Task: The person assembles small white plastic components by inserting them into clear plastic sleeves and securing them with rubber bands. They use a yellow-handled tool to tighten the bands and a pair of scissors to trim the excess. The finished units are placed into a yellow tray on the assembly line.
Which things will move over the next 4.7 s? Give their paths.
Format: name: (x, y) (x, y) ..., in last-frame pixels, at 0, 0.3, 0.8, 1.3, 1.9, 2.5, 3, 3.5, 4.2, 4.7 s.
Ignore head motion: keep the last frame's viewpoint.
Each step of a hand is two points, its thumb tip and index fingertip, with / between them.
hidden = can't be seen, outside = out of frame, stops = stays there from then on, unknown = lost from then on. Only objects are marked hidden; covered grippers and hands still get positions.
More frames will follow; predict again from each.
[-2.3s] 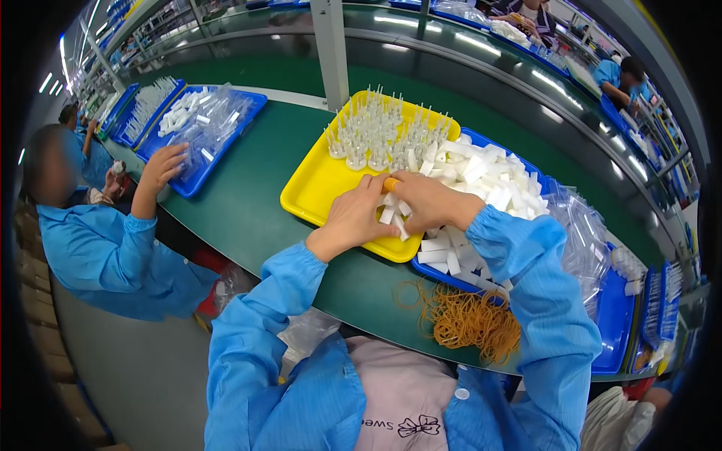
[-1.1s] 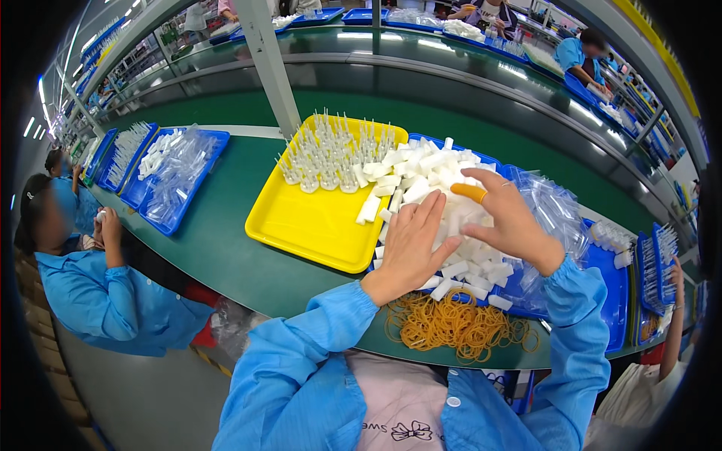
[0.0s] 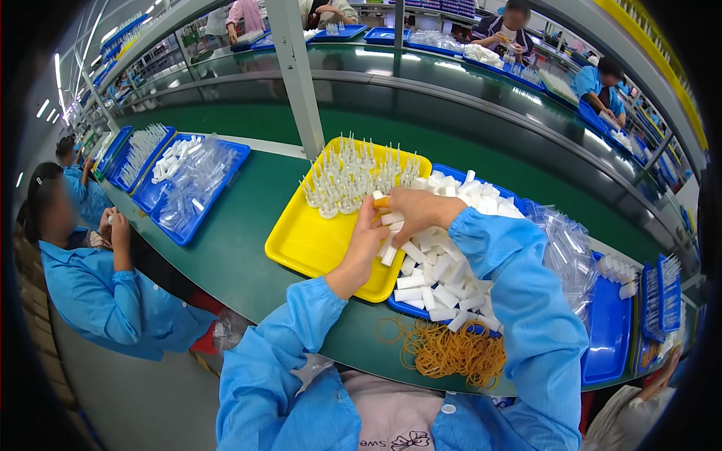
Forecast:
few white foam pieces: (388, 254) (388, 254) (387, 259) (385, 264) (370, 264) (376, 260) (497, 220) hidden hidden hidden
white foam piece: hidden hidden hidden hidden hidden hidden hidden (489, 387) (500, 364) (505, 350)
left hand: (391, 230)/(373, 197) (388, 231)/(375, 202) (410, 226)/(403, 201) (418, 230)/(411, 208) (374, 284)/(378, 248) (381, 273)/(386, 261) (495, 239)/(501, 225) (499, 228)/(508, 189) (364, 207)/(365, 195) (431, 382)/(439, 366)
right hand: (399, 243)/(385, 209) (400, 235)/(383, 208) (484, 231)/(464, 199) (422, 197)/(424, 183) (416, 234)/(402, 214) (417, 241)/(411, 236) outside (494, 402)/(502, 397) (486, 444)/(482, 432) (518, 349)/(518, 338)

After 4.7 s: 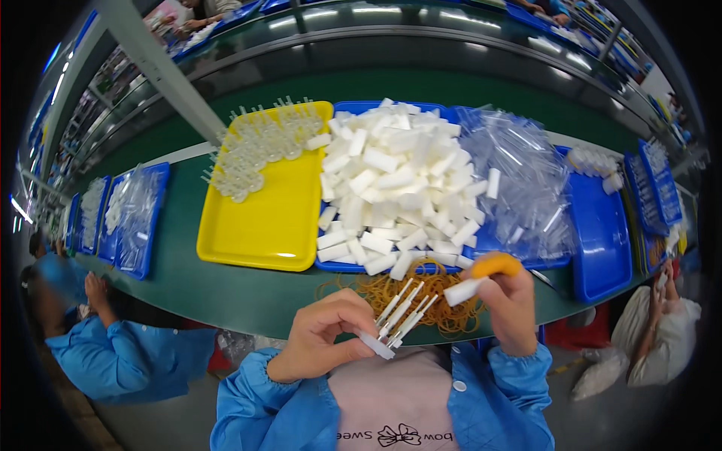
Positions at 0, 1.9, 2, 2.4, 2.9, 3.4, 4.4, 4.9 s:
white pronged plastic base: (395, 325) (400, 310) (400, 310) (406, 313) (404, 312) (400, 313) (358, 302) (386, 320)
white foam piece: (463, 292) (412, 312) (412, 312) (416, 316) (413, 317) (412, 323) (368, 305) hidden
white foam piece: hidden (444, 268) (442, 269) (444, 268) (445, 272) (405, 313) (360, 297) hidden
white foam piece: hidden hidden hidden hidden hidden hidden (428, 253) (419, 287)
left hand: (370, 352)/(373, 331) (380, 330)/(391, 323) (383, 330)/(394, 324) (379, 337)/(398, 330) (375, 338)/(395, 333) (380, 324)/(386, 300) (337, 319)/(341, 306) (359, 344)/(375, 337)
right hand: (479, 287)/(476, 273) (462, 252)/(448, 248) (459, 254)/(444, 251) (462, 253)/(453, 247) (458, 254)/(447, 252) (414, 302)/(406, 293) (442, 256)/(428, 244) (426, 268)/(422, 274)

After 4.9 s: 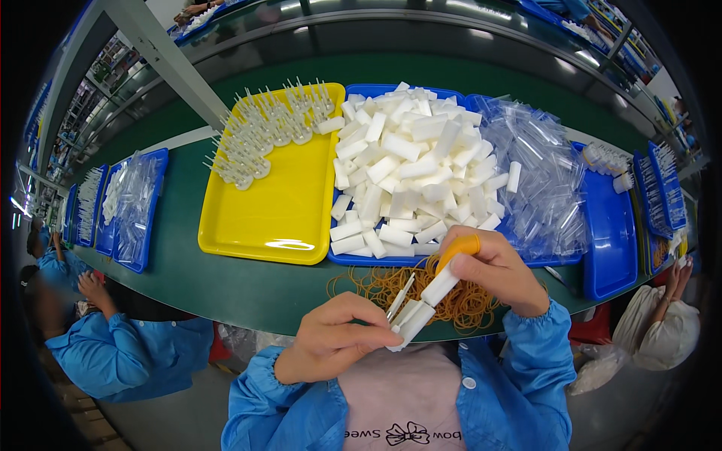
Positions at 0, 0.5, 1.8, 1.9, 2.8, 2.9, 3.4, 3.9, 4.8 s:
white pronged plastic base: (406, 319) (411, 309) (410, 311) (412, 311) (405, 308) (407, 308) (390, 278) (415, 299) (443, 316)
white foam piece: (441, 285) (448, 279) (457, 272) (450, 283) (410, 303) (412, 303) hidden hidden hidden
white foam piece: hidden hidden hidden hidden hidden hidden (490, 260) (515, 247) (464, 299)
left hand: (377, 345)/(395, 338) (384, 340)/(405, 334) (387, 339)/(397, 340) (385, 337)/(400, 333) (382, 321)/(372, 291) (385, 321)/(380, 289) (374, 299)/(370, 275) (390, 316)/(396, 300) (411, 337)/(423, 328)
right hand: (451, 265)/(444, 271) (467, 266)/(455, 258) (468, 243)/(457, 250) (458, 251)/(450, 256) (432, 289)/(428, 284) (432, 295)/(428, 290) (500, 254)/(505, 235) (512, 261)/(510, 237) (486, 291)/(479, 279)

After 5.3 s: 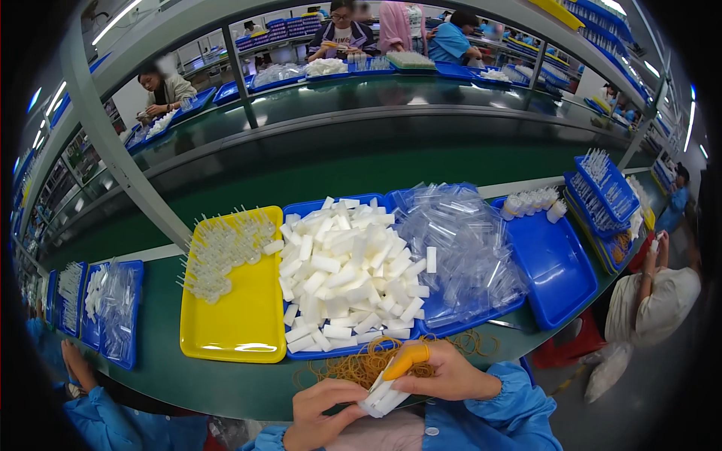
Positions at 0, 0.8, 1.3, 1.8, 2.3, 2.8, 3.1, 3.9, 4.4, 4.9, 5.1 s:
white pronged plastic base: (382, 396) (371, 378) (382, 383) (387, 390) (393, 391) (397, 395) (397, 392) (383, 387) (349, 368) (349, 371) (353, 372)
white foam piece: hidden (411, 320) (395, 346) (396, 365) (382, 382) (388, 386) (387, 382) hidden hidden hidden hidden
white foam piece: hidden hidden hidden hidden (413, 335) (421, 349) (413, 361) (386, 383) hidden hidden hidden
left hand: (366, 407)/(362, 395) (354, 396)/(348, 380) (362, 400)/(362, 387) (366, 408)/(376, 400) (365, 413)/(383, 407) (368, 415)/(389, 410) (368, 413)/(395, 407) (384, 414)/(371, 367) (352, 386)/(334, 348) stops
right hand: (396, 387)/(388, 376) (417, 329)/(416, 319) (406, 350)/(403, 337) (416, 360)/(403, 348) (429, 325)/(418, 309) (435, 342)/(415, 305) (429, 352)/(417, 336) (410, 381)/(404, 367) (445, 301)/(444, 294) (441, 268)/(447, 257) (451, 281)/(458, 273)

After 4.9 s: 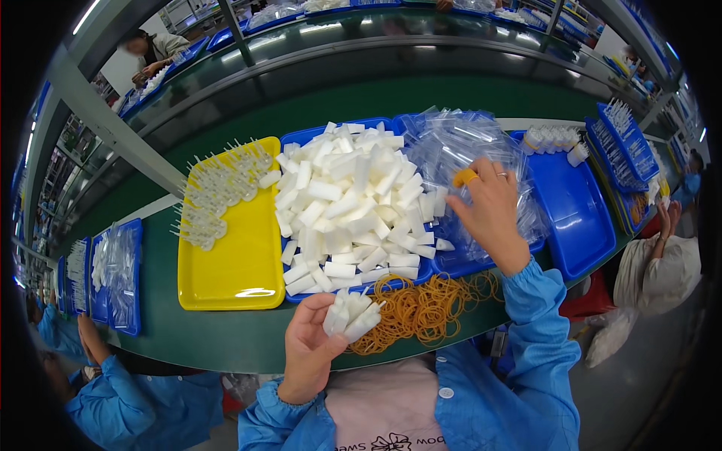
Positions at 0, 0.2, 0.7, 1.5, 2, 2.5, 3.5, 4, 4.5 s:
white pronged plastic base: (351, 317) (356, 317) (385, 326) (386, 326) (382, 314) (373, 313) (363, 299) (366, 301) (374, 305)
clear plastic sleeve: hidden (482, 213) (435, 301) (418, 309) (399, 314) (396, 313) (369, 307) (371, 309) (380, 312)
left hand: (346, 334)/(334, 295) (350, 337)/(337, 291) (380, 351)/(373, 313) (383, 352)/(381, 319) (367, 335)/(362, 300) (362, 334)/(352, 299) (340, 317)/(336, 279) (341, 318)/(337, 279) (357, 323)/(346, 282)
right hand: (456, 199)/(463, 186) (468, 213)/(476, 204) (442, 314)/(458, 271) (416, 326)/(430, 287) (426, 305)/(436, 274) (428, 299)/(428, 277) (469, 233)/(468, 213) (452, 254)/(442, 240) (471, 241)/(466, 225)

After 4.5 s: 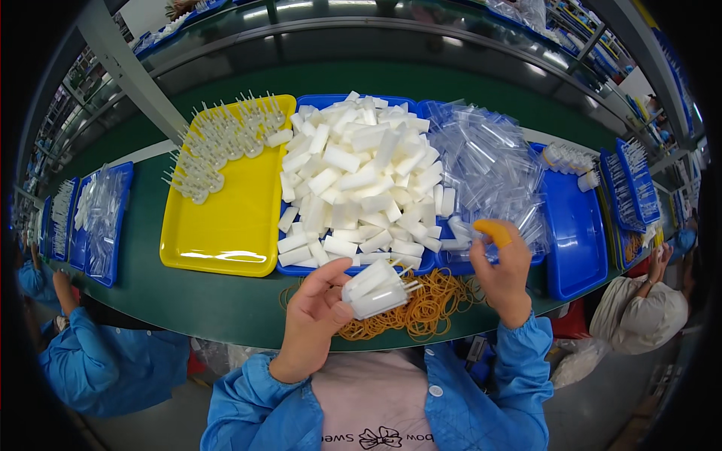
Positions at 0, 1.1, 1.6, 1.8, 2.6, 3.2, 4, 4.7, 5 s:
white pronged plastic base: (375, 291) (403, 308) (410, 304) (411, 298) (413, 313) (388, 290) (395, 294) (409, 302) (410, 305)
clear plastic sleeve: (475, 240) (448, 290) (436, 305) (431, 301) (419, 323) (395, 302) (400, 306) hidden hidden
left hand: (355, 308)/(347, 262) (394, 341)/(393, 298) (398, 329)/(396, 283) (392, 324)/(388, 278) (388, 337)/(386, 298) (360, 311)/(360, 278) (368, 312)/(366, 278) (391, 333)/(385, 291) (396, 338)/(398, 297)
right hand: (479, 242)/(478, 225) (465, 284)/(466, 265) (466, 291)/(469, 275) (467, 290)/(470, 270) (434, 330)/(448, 310) (490, 240)/(479, 222) (486, 239)/(480, 222) (489, 273)/(477, 264) (479, 276)/(465, 269)

